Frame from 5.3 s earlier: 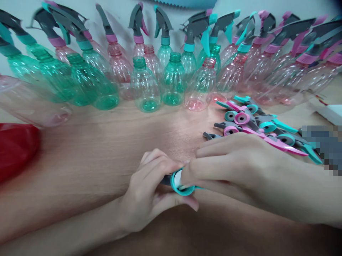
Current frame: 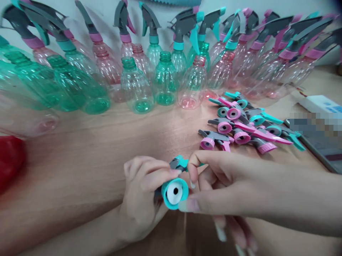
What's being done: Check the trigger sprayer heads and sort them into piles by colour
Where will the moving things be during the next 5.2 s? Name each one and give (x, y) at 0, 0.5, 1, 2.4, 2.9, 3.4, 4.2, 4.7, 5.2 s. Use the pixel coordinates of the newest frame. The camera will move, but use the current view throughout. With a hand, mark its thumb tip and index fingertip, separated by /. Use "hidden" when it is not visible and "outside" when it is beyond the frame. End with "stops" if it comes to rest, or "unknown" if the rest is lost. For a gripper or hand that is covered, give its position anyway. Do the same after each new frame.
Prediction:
teal and grey trigger sprayer head: (174, 186) (187, 190) (178, 193) (179, 197) (178, 195) (179, 197) (183, 203) (179, 213) (160, 201)
left hand: (180, 189)/(179, 175) (182, 190)/(195, 177) (189, 187)/(186, 181) (184, 186)/(188, 187) (183, 185)/(187, 188) (181, 184)/(189, 185) (182, 185)/(188, 188) (185, 196)/(190, 191) (167, 188)/(173, 180)
right hand: (186, 216)/(194, 201) (193, 185)/(192, 180) (202, 240)/(184, 219) unknown

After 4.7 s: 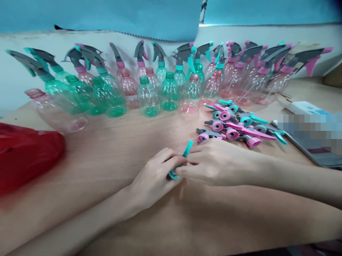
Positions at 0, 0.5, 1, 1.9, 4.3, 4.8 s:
teal and grey trigger sprayer head: (176, 168) (164, 160) (122, 139) (131, 130) stops
pink and grey trigger sprayer head: (209, 136) (209, 136) (207, 137) (204, 141) (182, 158) (183, 160)
left hand: (183, 171)/(187, 167) (170, 166)/(174, 159) (124, 144)/(116, 137) (200, 146)/(199, 131) (184, 152)/(184, 148) (187, 155)/(185, 152)
right hand: (186, 168)/(188, 173) (193, 159)/(187, 164) (211, 137)/(205, 136) (201, 143)/(200, 132) unknown

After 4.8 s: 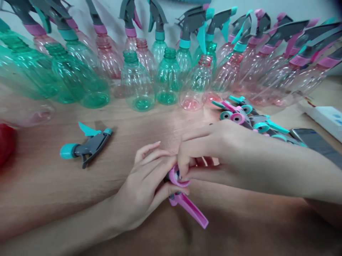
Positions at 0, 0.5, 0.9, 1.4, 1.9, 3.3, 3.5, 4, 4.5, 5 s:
pink and grey trigger sprayer head: (179, 186) (178, 189) (173, 176) (173, 176) (178, 183) (175, 188) (175, 185) (172, 175) stops
left hand: (186, 186)/(182, 175) (186, 189)/(180, 187) (181, 174)/(179, 174) (180, 175)/(177, 172) (183, 185)/(185, 164) (183, 185)/(176, 188) (183, 183)/(177, 185) (177, 174)/(179, 156) (173, 168)/(178, 153) (175, 170)/(179, 151)

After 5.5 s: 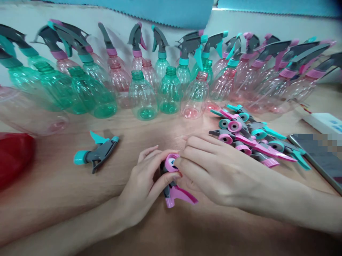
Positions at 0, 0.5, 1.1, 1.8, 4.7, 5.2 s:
pink and grey trigger sprayer head: (171, 175) (172, 173) (174, 175) (177, 181) (178, 190) (158, 224)
left hand: (177, 171)/(180, 156) (177, 170)/(176, 154) (180, 176)/(177, 160) (183, 186)/(176, 165) (190, 195)/(181, 173) (170, 221)/(169, 198)
right hand: (187, 170)/(189, 177) (185, 166)/(190, 172) (183, 161)/(184, 161) (182, 167)/(184, 169) (188, 186)/(190, 196) (195, 236)/(176, 243)

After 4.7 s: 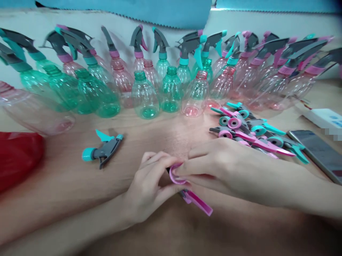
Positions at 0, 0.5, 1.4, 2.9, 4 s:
pink and grey trigger sprayer head: (180, 181) (162, 211) (106, 157) (90, 137) (90, 137)
pink and grey trigger sprayer head: (225, 134) (225, 134) (225, 134) (195, 159) (158, 165)
left hand: (191, 186)/(183, 166) (173, 209)/(172, 189) (92, 153)/(98, 142) (203, 166)/(201, 149) (164, 169)/(166, 153)
right hand: (189, 177)/(191, 187) (195, 219)/(179, 225) (208, 188)/(200, 170) (208, 176)/(193, 154) (171, 240)/(160, 197)

